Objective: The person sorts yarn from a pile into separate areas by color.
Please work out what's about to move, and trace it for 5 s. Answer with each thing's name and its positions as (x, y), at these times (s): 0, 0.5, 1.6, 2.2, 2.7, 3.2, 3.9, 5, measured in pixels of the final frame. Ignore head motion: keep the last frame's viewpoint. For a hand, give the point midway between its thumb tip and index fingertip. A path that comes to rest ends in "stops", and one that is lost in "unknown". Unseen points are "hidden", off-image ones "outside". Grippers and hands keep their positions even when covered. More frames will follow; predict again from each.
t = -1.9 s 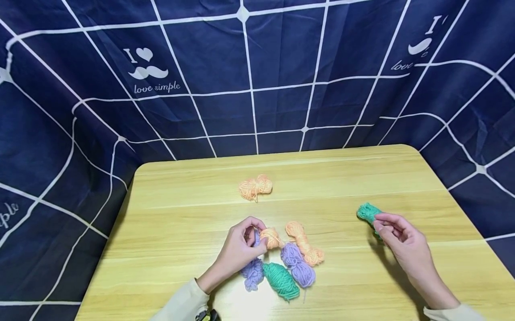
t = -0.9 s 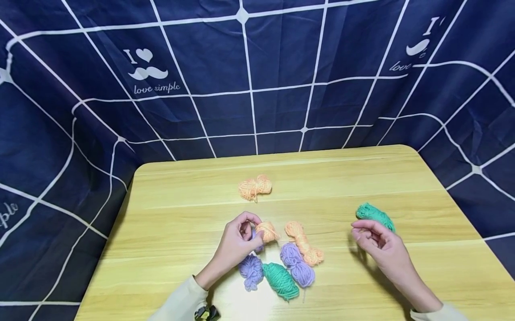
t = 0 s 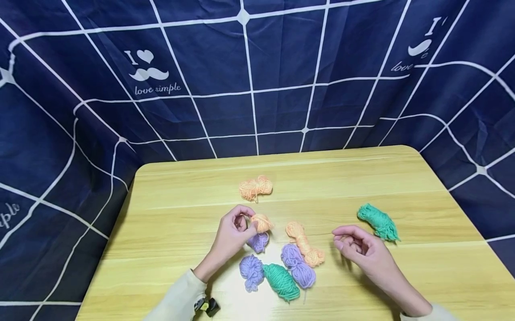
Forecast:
small orange yarn ball: (260, 223) (258, 217) (255, 208) (255, 206) stops
left hand: (264, 222) (262, 217) (257, 208) stops
right hand: (345, 240) (335, 250) (304, 273) (296, 280) (293, 281) (289, 285) (290, 283) (292, 279)

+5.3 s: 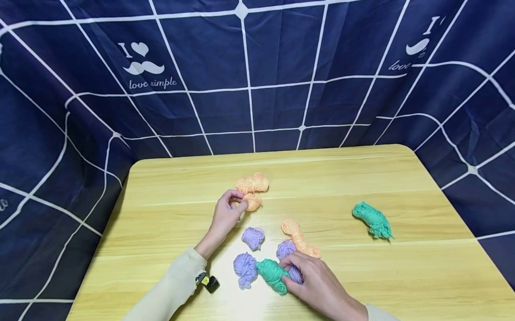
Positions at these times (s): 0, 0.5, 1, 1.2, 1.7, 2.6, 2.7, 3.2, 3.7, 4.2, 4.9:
left hand: (253, 201) (252, 201) (251, 200) (251, 199) (250, 197) (254, 200) (255, 201) (261, 206) (268, 211) (275, 217) (286, 222)

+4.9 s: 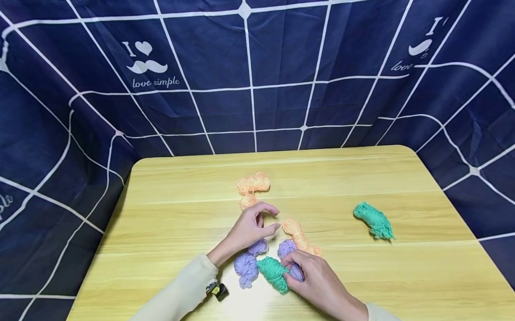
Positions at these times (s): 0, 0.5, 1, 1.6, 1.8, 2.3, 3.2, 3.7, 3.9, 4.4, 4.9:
thick green yarn skein: (274, 274) (273, 274) (273, 274) (273, 274) (273, 273) (273, 273) (273, 274) (274, 272) (274, 271) (277, 266) (282, 260)
left hand: (286, 221) (291, 225) (294, 226) (299, 227) (299, 228) (296, 229) (294, 229) stops
right hand: (291, 274) (291, 275) (291, 275) (292, 274) (291, 274) (291, 273) (290, 273) (290, 272) (291, 271) (295, 266) (300, 260)

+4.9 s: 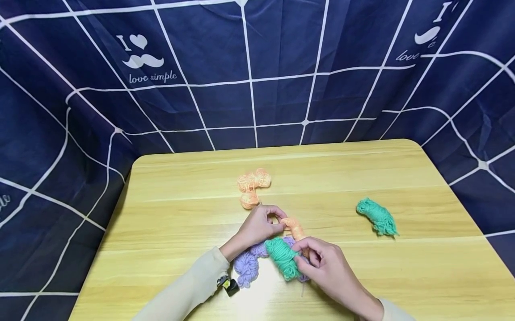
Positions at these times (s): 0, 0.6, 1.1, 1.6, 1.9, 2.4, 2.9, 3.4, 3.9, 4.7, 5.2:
thick green yarn skein: (283, 258) (295, 247) (317, 240) (332, 235) (340, 233) (349, 232) (358, 232) (365, 233) (368, 235) stops
right hand: (301, 258) (315, 248) (337, 242) (351, 237) (360, 236) (370, 234) (379, 236) (385, 237) (388, 237) stops

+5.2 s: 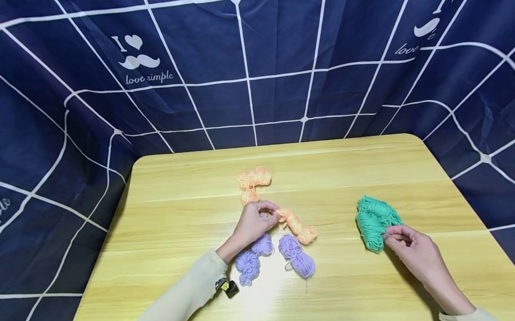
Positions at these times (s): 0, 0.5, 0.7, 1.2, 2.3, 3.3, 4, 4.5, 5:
right hand: (393, 235) (393, 235) (394, 235) (395, 233) (392, 232) (366, 241) (344, 253) (334, 259) (325, 263)

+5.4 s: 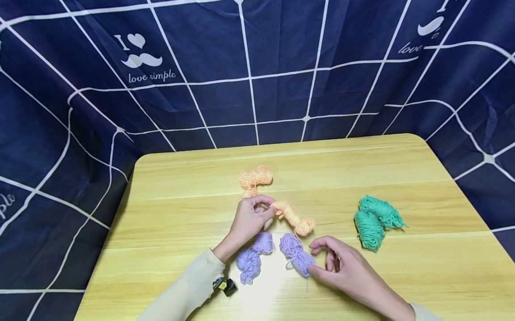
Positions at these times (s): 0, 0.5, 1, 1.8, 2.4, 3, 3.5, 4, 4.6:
long orange yarn skein: (294, 218) (292, 217) (292, 217) (290, 214) (286, 210) (281, 205) (277, 200) (271, 193) (265, 189)
left hand: (285, 209) (284, 208) (283, 208) (281, 206) (277, 202) (272, 198) (268, 194) (262, 189) (257, 185)

